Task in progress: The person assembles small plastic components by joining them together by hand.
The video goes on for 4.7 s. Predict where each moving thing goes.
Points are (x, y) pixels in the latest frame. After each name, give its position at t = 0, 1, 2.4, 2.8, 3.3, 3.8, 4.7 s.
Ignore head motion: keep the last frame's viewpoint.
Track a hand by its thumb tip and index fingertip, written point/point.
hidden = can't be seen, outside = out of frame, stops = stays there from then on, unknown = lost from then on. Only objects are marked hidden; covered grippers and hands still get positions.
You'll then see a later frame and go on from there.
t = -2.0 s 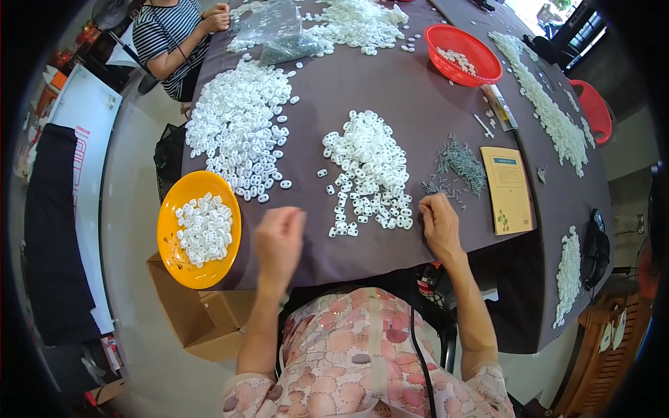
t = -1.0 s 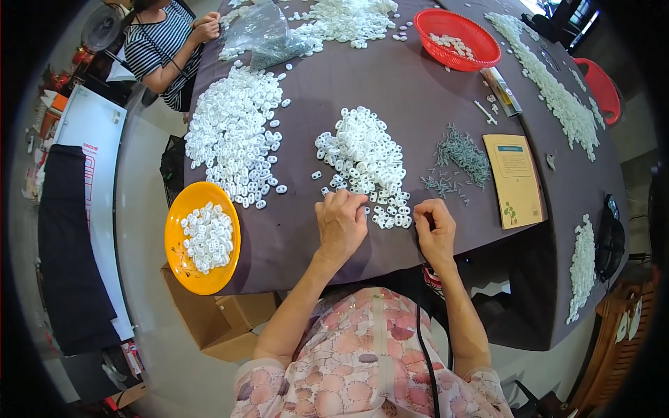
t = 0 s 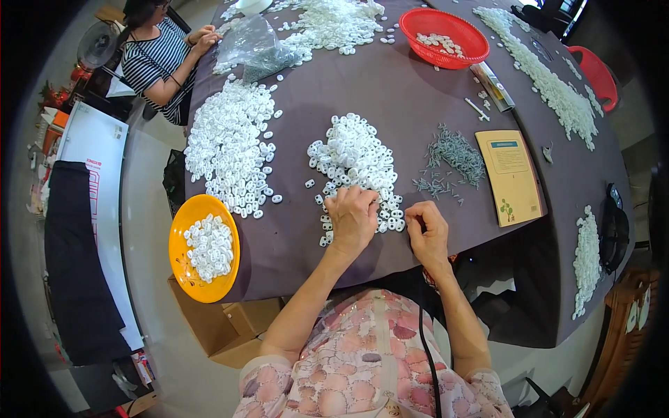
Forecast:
white oval plastic shell: hidden (369, 231) (369, 232) (369, 231) (369, 231) (376, 239) (372, 244)
left hand: (375, 205)/(375, 199) (365, 232)/(369, 230) (367, 233)/(371, 233) (367, 233)/(371, 234) (367, 234)/(371, 234) (372, 242)/(376, 241) (369, 244)/(373, 245)
right hand: (412, 217)/(412, 214) (379, 234)/(378, 230) (377, 235)/(377, 231) (378, 237)/(378, 231) (378, 237)/(378, 233) (383, 240)/(383, 235) (391, 196)/(396, 194)

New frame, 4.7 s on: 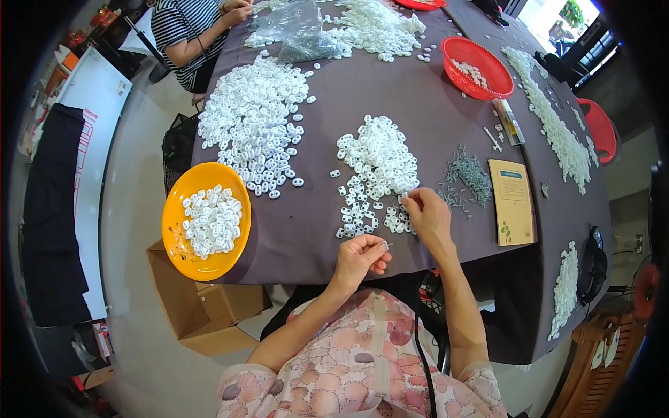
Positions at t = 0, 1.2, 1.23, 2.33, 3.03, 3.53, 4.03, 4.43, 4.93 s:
white oval plastic shell: (403, 195) (387, 235) (388, 236) (387, 232) (389, 235) hidden hidden hidden (381, 247)
right hand: (408, 201)/(412, 200) (391, 241)/(390, 230) (390, 241)/(390, 229) (389, 236)/(389, 228) (390, 240)/(388, 233) (394, 253)/(391, 249) (394, 257)/(389, 250) (393, 257)/(389, 250) (414, 241)/(412, 234)

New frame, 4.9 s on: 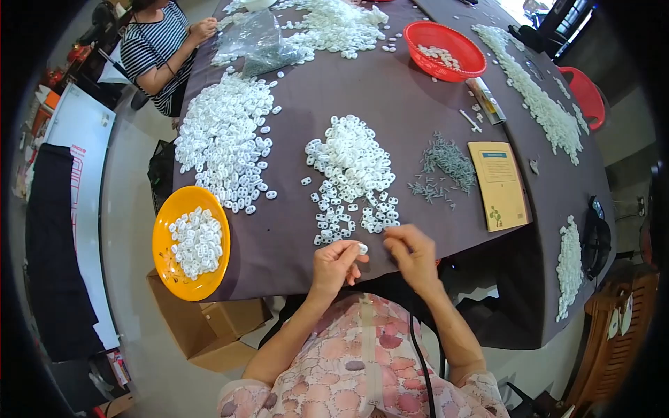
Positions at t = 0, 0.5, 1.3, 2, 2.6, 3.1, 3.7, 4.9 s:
white oval plastic shell: hidden hidden hidden hidden (332, 214) hidden hidden (362, 232)
left hand: (354, 245)/(363, 246) (351, 241)/(361, 240) (209, 236)/(213, 241) (319, 208)/(314, 203) (326, 218)/(325, 212) (321, 210)/(319, 206) (316, 208)/(315, 207) (360, 233)/(361, 234)
right hand: (394, 238)/(392, 232) (433, 200)/(435, 200) (431, 213)/(429, 208) (428, 217)/(425, 213) (427, 217)/(425, 213) (430, 216)/(426, 211) (429, 216)/(426, 212) (371, 234)/(369, 228)

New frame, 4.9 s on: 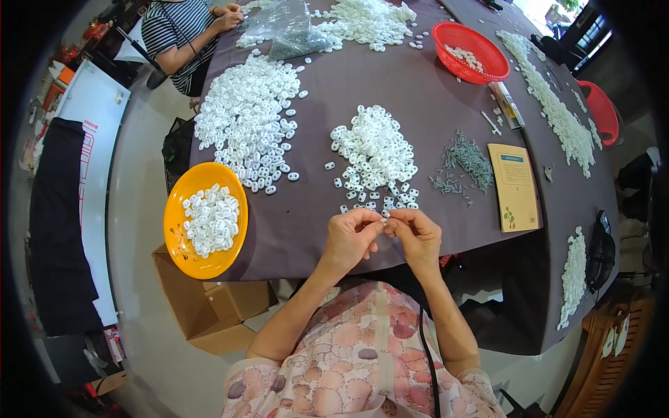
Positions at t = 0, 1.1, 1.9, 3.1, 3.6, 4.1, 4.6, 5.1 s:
right hand: (392, 223)/(390, 217) (388, 226)/(391, 220) (394, 226)/(395, 223) (388, 230)/(388, 220) (387, 229)/(386, 220) (386, 228)/(384, 226) (390, 229)/(387, 226) (412, 179)/(411, 170)

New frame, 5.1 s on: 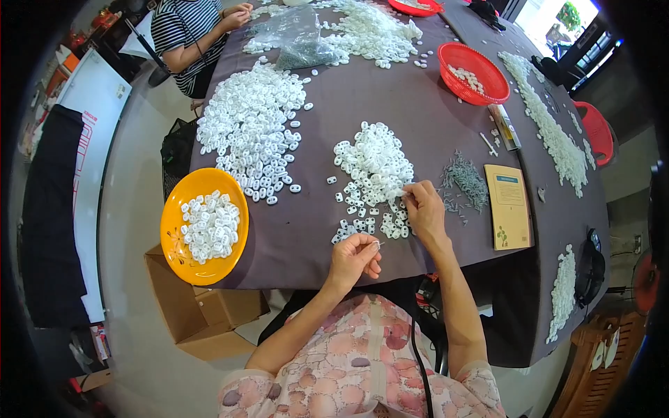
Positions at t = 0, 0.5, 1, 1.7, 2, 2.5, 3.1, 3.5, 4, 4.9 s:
white oval plastic shell: (377, 243) (377, 242) (375, 235) (375, 230) (379, 235) (374, 238) (377, 241) (377, 237) (376, 238) (381, 246)
white oval plastic shell: hidden hidden hidden (409, 207) (382, 227) (382, 234) (380, 235) (384, 230) (381, 232) (382, 246)
left hand: (376, 243)/(378, 244) (377, 240)/(379, 241) (374, 237)/(377, 234) (371, 232)/(376, 229) (376, 237)/(381, 234) (370, 236)/(376, 235) (374, 242)/(378, 238) (373, 237)/(376, 236) (372, 237)/(375, 236) (379, 250)/(382, 244)
right hand: (409, 196)/(409, 187) (404, 203)/(405, 194) (395, 210)/(393, 205) (412, 209)/(413, 200) (387, 230)/(380, 220) (388, 231)/(385, 227) (384, 236)/(381, 231) (390, 234)/(388, 225) (385, 236)/(384, 227) (392, 249)/(389, 244)

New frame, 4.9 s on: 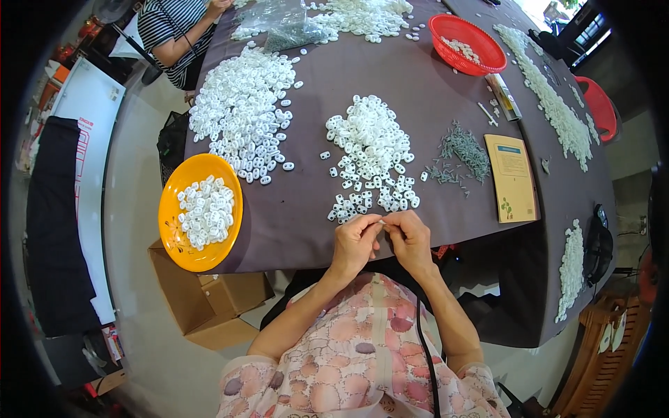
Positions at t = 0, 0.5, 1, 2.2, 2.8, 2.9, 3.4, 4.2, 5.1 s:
white oval plastic shell: (380, 222) hidden hidden (382, 227) (372, 221) (346, 211) hidden hidden hidden
white oval plastic shell: (382, 222) hidden hidden (382, 227) (372, 221) (346, 211) hidden hidden hidden
left hand: (379, 226)/(382, 220) (378, 224)/(380, 221) (378, 227)/(380, 223) (376, 219)/(379, 225) (368, 221)/(369, 220) (340, 212)/(343, 211) (209, 216)/(211, 217) (338, 197)/(335, 197) (390, 190)/(388, 194)

